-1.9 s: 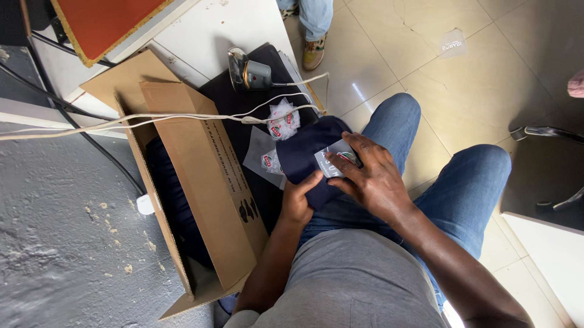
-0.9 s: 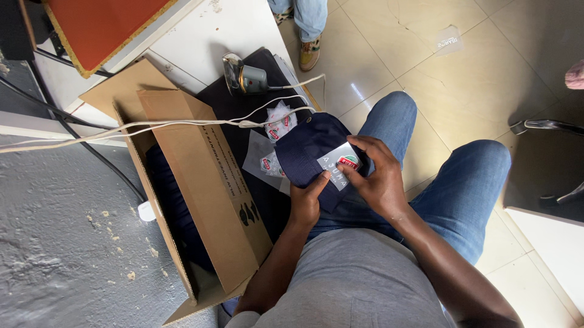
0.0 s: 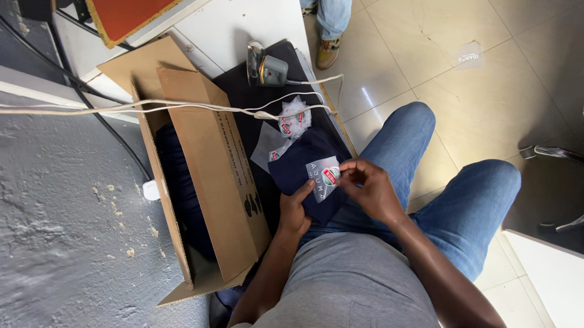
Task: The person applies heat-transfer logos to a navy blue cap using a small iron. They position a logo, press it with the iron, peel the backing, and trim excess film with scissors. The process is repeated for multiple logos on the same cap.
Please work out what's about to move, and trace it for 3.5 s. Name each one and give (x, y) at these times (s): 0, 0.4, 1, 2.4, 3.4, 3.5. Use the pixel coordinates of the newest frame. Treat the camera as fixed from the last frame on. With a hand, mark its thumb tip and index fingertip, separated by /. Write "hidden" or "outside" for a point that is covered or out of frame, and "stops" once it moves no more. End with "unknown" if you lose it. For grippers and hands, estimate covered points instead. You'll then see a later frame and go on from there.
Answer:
navy blue cap: (306, 173) (309, 177) (380, 159) outside hidden hidden
transfer film with red and green logo: (325, 178) (361, 157) (417, 152) outside hidden hidden
left hand: (314, 181)/(304, 167) (296, 186)/(289, 168) (356, 148)/(343, 106) outside unknown
right hand: (336, 182)/(339, 169) (371, 161)/(375, 154) (440, 150)/(442, 141) outside unknown

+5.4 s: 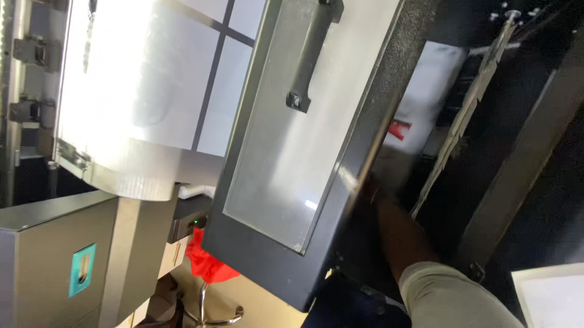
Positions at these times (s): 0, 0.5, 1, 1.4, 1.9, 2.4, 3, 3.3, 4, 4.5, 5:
right hand: (369, 202)/(368, 206) (387, 206)/(386, 215) (368, 202)/(373, 195) outside outside outside outside outside outside outside outside

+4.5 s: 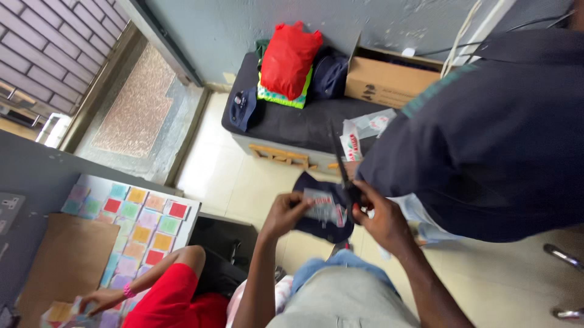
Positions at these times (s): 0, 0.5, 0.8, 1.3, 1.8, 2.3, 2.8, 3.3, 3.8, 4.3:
navy blue cap: (323, 208) (348, 100) (392, 85) (374, 159) (329, 195) (307, 148) (316, 152) (315, 146) (332, 136) (362, 117)
transfer film with red and green logo: (321, 206) (340, 94) (392, 80) (369, 151) (325, 187) (307, 148) (323, 153) (324, 148) (340, 137) (369, 117)
red and black scissors: (346, 180) (378, 92) (410, 82) (374, 178) (322, 199) (295, 153) (302, 115) (310, 122) (322, 120) (348, 105)
left hand: (315, 200)/(311, 206) (331, 95)/(330, 98) (386, 80)/(384, 81) (366, 150)/(364, 149) (325, 182)/(325, 181) (310, 149)/(309, 145) (325, 147)/(319, 152) (326, 143)/(321, 141) (342, 133)/(339, 125) (369, 114)/(362, 111)
right hand: (350, 209)/(351, 181) (362, 121)/(373, 104) (379, 102)/(400, 94) (356, 160)/(368, 180) (322, 183)/(321, 200) (300, 141)/(296, 158) (297, 104)/(303, 122) (307, 114)/(308, 118) (317, 114)/(322, 123) (337, 100)/(343, 107)

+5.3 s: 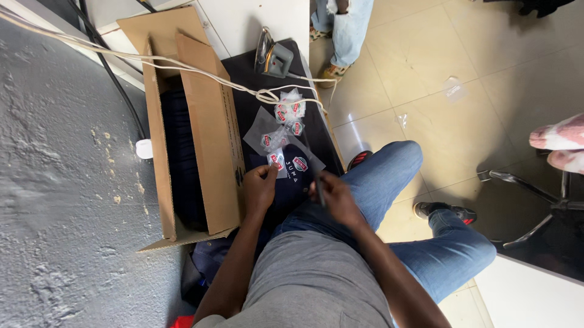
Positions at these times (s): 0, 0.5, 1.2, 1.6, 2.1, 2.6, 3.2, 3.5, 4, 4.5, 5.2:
navy blue cap: (292, 173) (268, 162) (280, 163) (281, 163) (316, 154) (302, 153) (208, 142) (190, 141) (185, 137) (242, 136) (297, 139)
transfer film with red and green logo: (276, 164) (258, 165) (259, 167) (263, 168) (297, 164) (355, 154) (281, 182) (281, 182) (281, 182) (281, 182) hidden
film strip with white lettering: (308, 153) hidden hidden hidden hidden hidden hidden hidden hidden (296, 131) (336, 157)
left hand: (274, 163)/(280, 170) (255, 165)/(262, 174) (252, 164)/(265, 178) (261, 163)/(270, 177) (295, 166)/(305, 161) (285, 170)/(287, 160) (190, 163)/(132, 148) (163, 168)/(108, 146) (152, 159)/(109, 140) (227, 160)/(175, 128) (278, 163)/(274, 151)
right hand: (312, 186)/(310, 182) (304, 175)/(301, 172) (301, 164)/(300, 164) (310, 152)/(309, 151) (342, 150)/(339, 144) (354, 155)/(359, 150) (282, 170)/(287, 172) (280, 148)/(286, 140) (273, 140)/(270, 131) (301, 129)/(305, 124) (344, 170)/(344, 165)

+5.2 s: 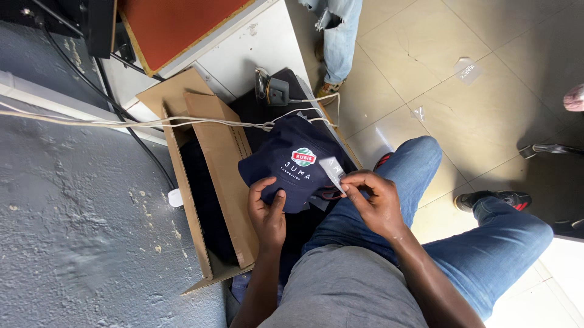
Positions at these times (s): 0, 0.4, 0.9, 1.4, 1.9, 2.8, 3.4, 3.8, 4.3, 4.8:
navy blue cap: (294, 164) (298, 156) (315, 175) (313, 177) (319, 179) (318, 200) (295, 162) (280, 161) stops
red and black scissors: (329, 189) (329, 189) (329, 189) (329, 189) (329, 189) (329, 189) (329, 189) (333, 191) (339, 193) (352, 209)
film strip with white lettering: (334, 173) (328, 190) (335, 190) (337, 193) (339, 192) (305, 191) (270, 171) (259, 174) (261, 168) (260, 164)
left hand: (281, 191)/(275, 180) (290, 190)/(288, 181) (305, 201)/(276, 167) (300, 200)/(303, 185) (314, 197)/(314, 184) (305, 192)/(305, 192) (273, 180)/(274, 187) (259, 183)/(261, 189) (264, 178)/(268, 181) (263, 173)/(269, 174)
right hand: (343, 185)/(342, 180) (334, 221)/(331, 192) (339, 186)/(340, 176) (340, 184)/(337, 179) (341, 187)/(341, 175) (302, 192)/(285, 178) (338, 165)/(339, 163) (324, 189)/(322, 182) (354, 192)/(356, 193) (357, 245)/(350, 228)

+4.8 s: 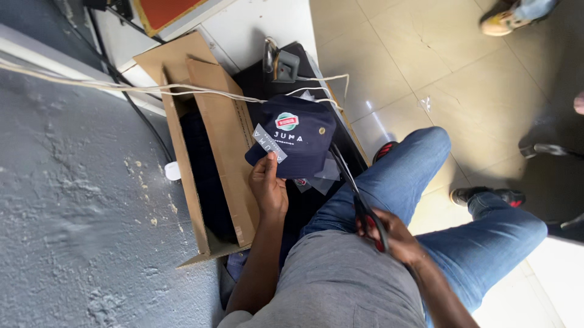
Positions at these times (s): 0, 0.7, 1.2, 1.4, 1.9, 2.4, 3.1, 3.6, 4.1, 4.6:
navy blue cap: (292, 137) (317, 136) (331, 140) (330, 141) (334, 149) (334, 153) (251, 133) (267, 154) (296, 155) (311, 149)
red and black scissors: (358, 196) (335, 198) (336, 193) (337, 193) (337, 192) (332, 185) (348, 152) hidden hidden hidden
film strip with white lettering: (269, 143) (301, 137) (311, 140) (309, 140) (314, 143) (314, 146) (275, 153) (271, 153) (299, 154) (324, 145)
left hand: (272, 152)/(278, 153) (300, 147)/(308, 152) (311, 148)/(315, 154) (310, 149)/(315, 155) (316, 152)/(319, 156) (318, 156)/(320, 161) (275, 165)/(276, 168) (272, 166)/(272, 168) (296, 167)/(296, 165) (320, 167)/(315, 159)
right hand: (363, 233)/(355, 215) (344, 232)/(338, 200) (344, 223)/(336, 199) (343, 223)/(335, 202) (344, 226)/(336, 212) (339, 216)/(331, 195) (349, 169)/(355, 150) (318, 172)/(315, 166) (348, 134)/(347, 133) (336, 152)/(336, 148)

